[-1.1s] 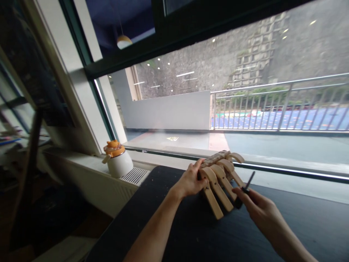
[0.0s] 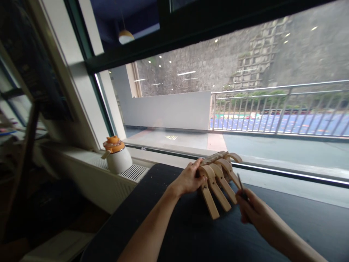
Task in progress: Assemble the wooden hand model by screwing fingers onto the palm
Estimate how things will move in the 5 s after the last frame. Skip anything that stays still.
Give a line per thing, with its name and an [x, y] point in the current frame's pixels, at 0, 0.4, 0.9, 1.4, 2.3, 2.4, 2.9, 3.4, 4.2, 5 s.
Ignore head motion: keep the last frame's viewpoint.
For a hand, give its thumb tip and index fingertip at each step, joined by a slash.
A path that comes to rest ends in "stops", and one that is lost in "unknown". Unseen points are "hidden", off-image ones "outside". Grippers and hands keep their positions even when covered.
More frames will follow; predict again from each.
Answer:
black-handled screwdriver: [243, 191] [222, 203] [221, 196] [219, 195] [217, 199] [218, 199] [217, 196] [217, 195] [214, 194] [213, 193]
right hand: [235, 196]/[233, 195] [228, 205]/[219, 205] [224, 199]/[218, 196] [223, 198]/[215, 194] [224, 203]/[217, 199] [223, 201]/[218, 198] [230, 204]/[216, 194] [228, 203]/[219, 196] [232, 208]/[217, 203] [232, 207]/[214, 194]

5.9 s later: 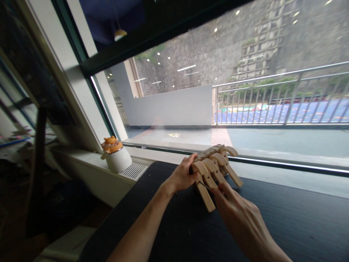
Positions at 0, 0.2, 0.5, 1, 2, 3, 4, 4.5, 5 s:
right hand: [227, 202]/[213, 196] [224, 200]/[211, 192] [223, 198]/[212, 192] [222, 202]/[210, 198] [222, 199]/[210, 193] [222, 196]/[213, 194] [221, 196]/[214, 191] [224, 201]/[211, 195] [221, 199]/[211, 193]

